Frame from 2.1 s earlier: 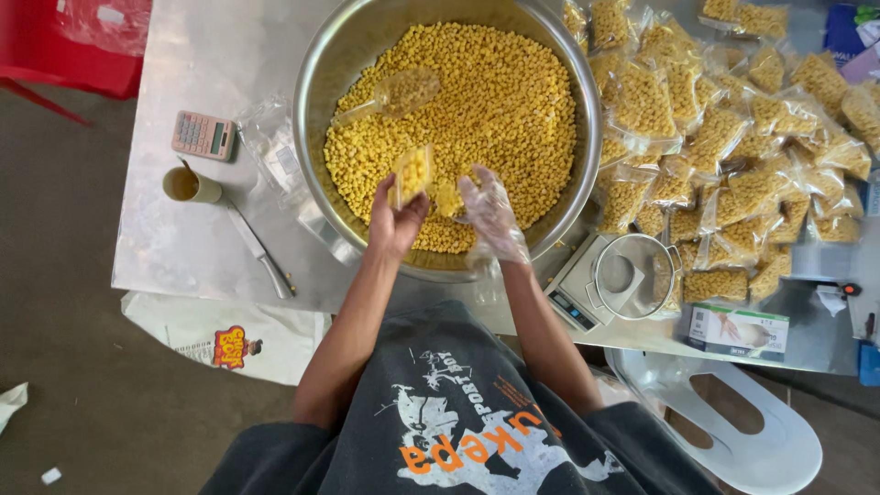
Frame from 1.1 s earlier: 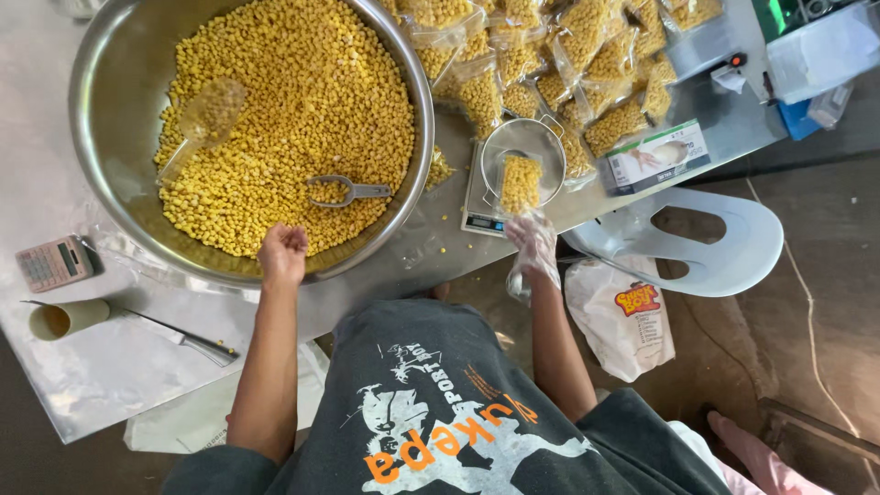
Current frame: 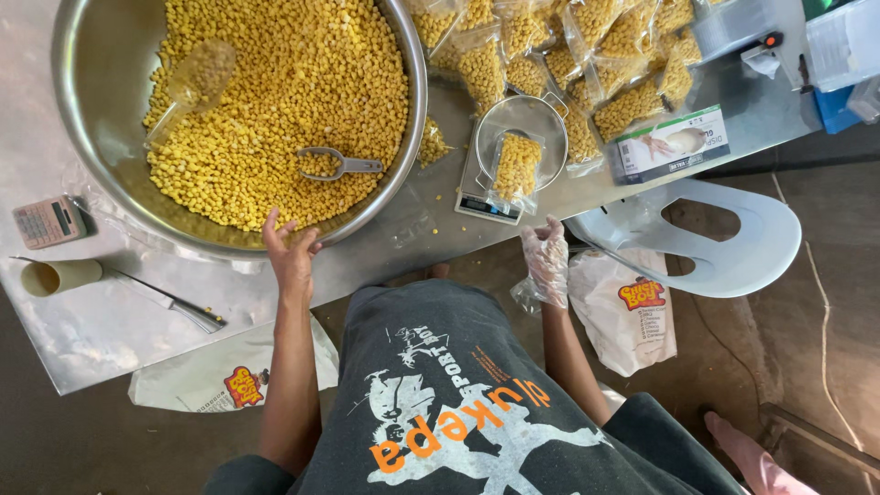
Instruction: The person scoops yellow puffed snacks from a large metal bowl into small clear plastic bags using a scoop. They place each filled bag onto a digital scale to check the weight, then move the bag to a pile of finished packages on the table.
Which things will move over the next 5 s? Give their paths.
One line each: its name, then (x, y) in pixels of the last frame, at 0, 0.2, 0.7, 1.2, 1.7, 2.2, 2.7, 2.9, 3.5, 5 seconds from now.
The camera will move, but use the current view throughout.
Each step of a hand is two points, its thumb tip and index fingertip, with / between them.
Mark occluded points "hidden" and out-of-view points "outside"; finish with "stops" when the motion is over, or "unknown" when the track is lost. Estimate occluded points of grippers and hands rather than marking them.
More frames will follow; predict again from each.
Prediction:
gray plastic scoop: (334, 164) (334, 164) (334, 164) (326, 172) (315, 182) (284, 199) stops
clear plastic snack bag: (516, 169) (516, 169) (451, 152) (280, 158) (278, 181) (309, 201) (309, 213) (317, 216) (319, 228) (328, 225)
left hand: (311, 232)/(285, 213) (320, 221)/(323, 220) (399, 200)/(417, 210) (272, 174)/(269, 164) (253, 200)/(267, 190) (310, 206)/(347, 228) (291, 223)/(282, 202) (293, 223)/(281, 204) (294, 242)/(284, 229) (268, 192)/(273, 201)
right hand: (524, 229)/(547, 215) (519, 221)/(552, 203) (485, 160)/(476, 147) (333, 200)/(338, 157) (296, 174)/(301, 153) (306, 185)/(304, 174) (297, 199)/(297, 184) (304, 206)/(300, 192) (314, 221)/(310, 212) (336, 226)/(328, 168)

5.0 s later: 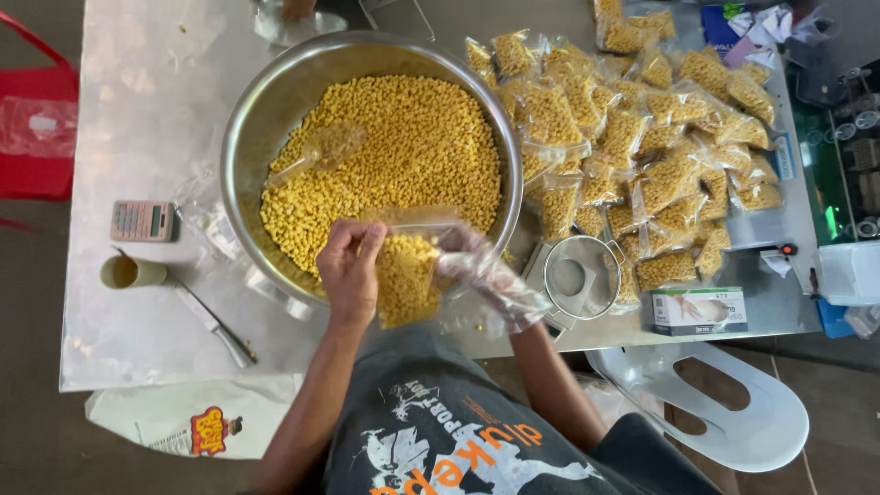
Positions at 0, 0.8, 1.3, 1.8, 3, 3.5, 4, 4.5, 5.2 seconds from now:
gray plastic scoop: (380, 243) (380, 243) (380, 243) (380, 243) (380, 243) (380, 243) (380, 243) (380, 243) (412, 257)
clear plastic snack bag: hidden hidden (303, 307) (301, 308) (340, 266) (362, 266) (396, 264) (325, 277) (313, 283)
left hand: (382, 231)/(381, 239) (280, 299)/(284, 306) (324, 311)/(320, 321) (299, 321)/(299, 328) (398, 291)/(389, 295) (397, 284)/(388, 287) (395, 274)/(399, 272) (414, 331)/(402, 245) (342, 293)/(309, 260)
right hand: (437, 266)/(427, 226) (538, 174)/(535, 176) (490, 223)/(488, 223) (449, 240)/(450, 239) (394, 278)/(386, 272) (407, 279)/(402, 277) (421, 303)/(395, 289) (418, 325)/(382, 302) (433, 266)/(430, 255)

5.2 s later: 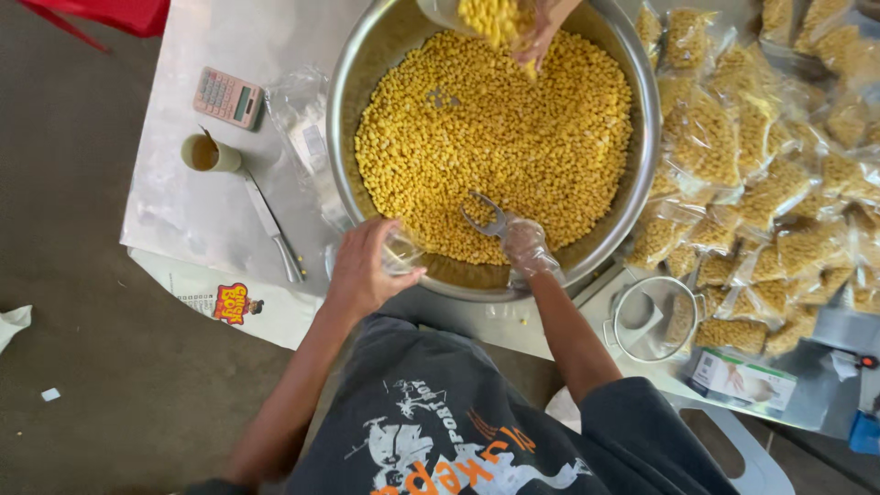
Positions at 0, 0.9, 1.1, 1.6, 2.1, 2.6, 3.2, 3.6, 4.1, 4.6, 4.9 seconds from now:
gray plastic scoop: (488, 217) (509, 196) (537, 198) (558, 198) (604, 193) (491, 224) (501, 204) (529, 214) (580, 215) (545, 214) (525, 213)
clear plastic snack bag: (392, 250) (438, 197) (439, 188) (479, 189) (507, 194) (426, 215) (426, 208) (461, 206) (487, 205) (500, 234) (498, 225)
left hand: (419, 270)/(396, 223) (449, 229)/(437, 166) (482, 227)/(481, 158) (518, 234)/(521, 160) (521, 226)/(512, 160) (450, 234)/(425, 175) (442, 232)/(423, 174) (482, 245)/(486, 177) (493, 234)/(483, 174) (511, 267)/(512, 198) (511, 268)/(496, 184)
right hand: (505, 232)/(506, 218) (543, 219)/(539, 193) (576, 223)/(572, 191) (604, 211)/(617, 191) (616, 203)/(623, 196) (506, 224)/(510, 219) (529, 230)/(526, 203) (573, 228)/(562, 203) (608, 242)/(611, 221) (513, 245)/(511, 223) (513, 242)/(510, 217)

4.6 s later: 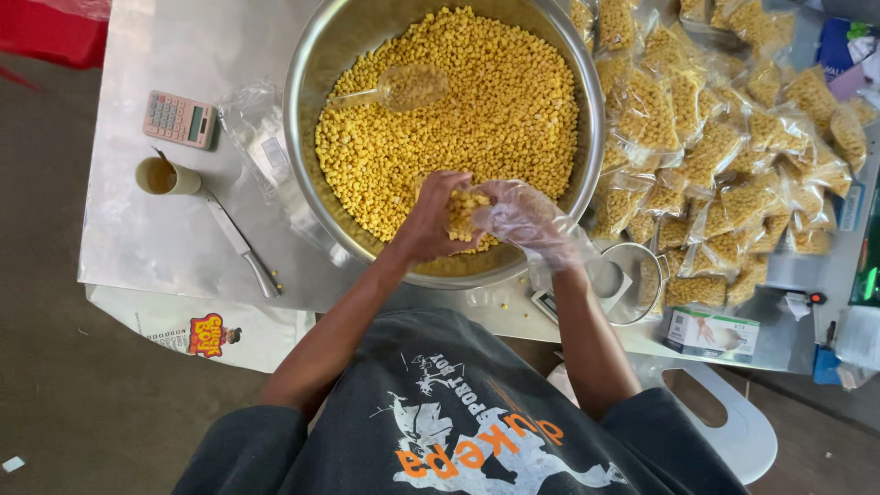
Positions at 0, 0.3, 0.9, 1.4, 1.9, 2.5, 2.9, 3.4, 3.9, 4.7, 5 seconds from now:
gray plastic scoop: (506, 194) (488, 195) (455, 199) hidden hidden (445, 186) (460, 194) stops
clear plastic snack bag: (465, 213) (462, 204) (534, 225) (495, 181) (394, 157) (402, 163) (557, 238) (600, 294) (600, 294) (600, 294) (610, 298)
left hand: (479, 244)/(471, 176) (479, 244)/(454, 164) (438, 239)/(431, 235) (484, 203)/(484, 184) (392, 183)/(375, 162) (374, 175)/(391, 171) (488, 243)/(490, 251) (482, 271)/(480, 276) (469, 279)/(468, 285) (457, 292)/(456, 296) (473, 294)/(474, 300)
right hand: (477, 220)/(474, 201) (477, 217)/(471, 195) (563, 228)/(555, 217) (544, 240)/(543, 218) (473, 179)/(455, 169) (465, 189)/(464, 174) (583, 271)/(577, 261) (578, 337)/(578, 330) (559, 350)/(555, 345) (570, 333)/(566, 330) (601, 312)/(597, 309)

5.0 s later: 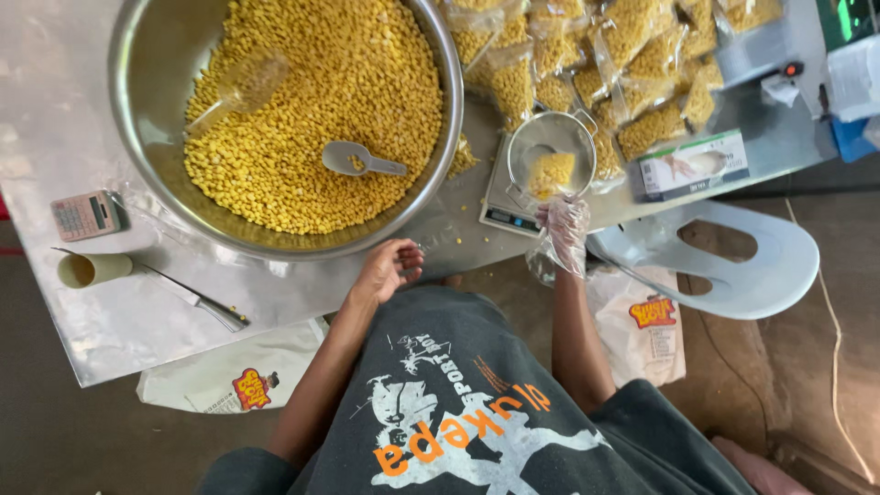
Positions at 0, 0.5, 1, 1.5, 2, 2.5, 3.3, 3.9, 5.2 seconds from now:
clear plastic snack bag: (551, 176) (345, 148) (255, 150) (237, 161) (303, 183) (311, 198) (306, 216) (311, 213) (507, 21)
left hand: (406, 240)/(412, 245) (323, 146)/(334, 134) (247, 157)/(251, 146) (230, 165)/(236, 155) (295, 183)/(313, 174) (275, 219)/(278, 203) (303, 221)/(287, 210) (291, 225)/(283, 213) (318, 190)/(325, 188)
right hand: (549, 194)/(547, 194) (420, 173)/(421, 160) (302, 190)/(308, 148) (288, 173)/(290, 155) (291, 190)/(275, 148) (315, 180)/(312, 167) (322, 190)/(324, 183) (336, 187)/(340, 175) (508, 31)/(507, 20)

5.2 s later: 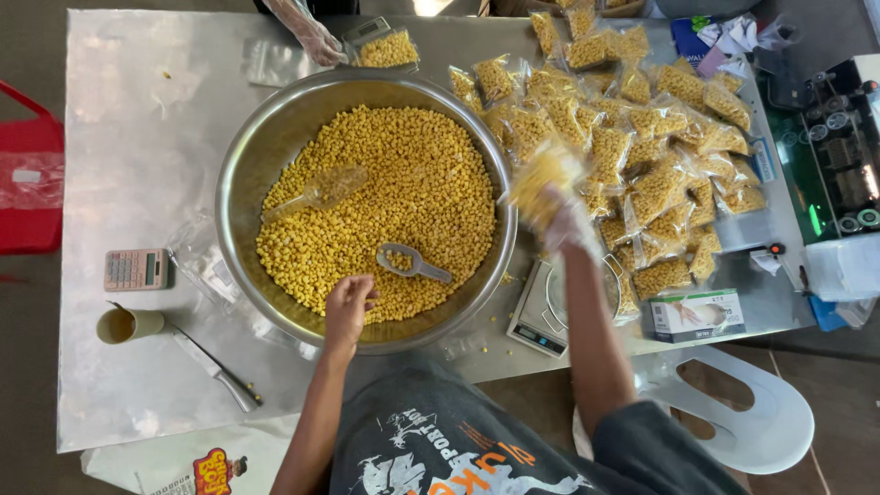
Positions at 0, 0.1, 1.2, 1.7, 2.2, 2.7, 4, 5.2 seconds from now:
clear plastic snack bag: (545, 182) (588, 138) hidden hidden hidden hidden hidden hidden
clear plastic snack bag: hidden hidden (308, 333) (307, 348) (284, 311) (374, 303) (369, 314) (309, 318)
left hand: (368, 280)/(373, 280) (355, 292)/(359, 293) (308, 334)/(308, 348) (280, 352)/(287, 358) (262, 329)/(263, 320) (384, 337)/(372, 331) (397, 333)/(391, 333) (389, 340)/(378, 288)
right hand: (547, 188)/(542, 180) (584, 153)/(578, 152) (435, 300)/(434, 298) (373, 316)/(376, 314) (359, 305)/(355, 297) (385, 299)/(385, 298) (393, 330)/(388, 339) (408, 349)/(379, 330)

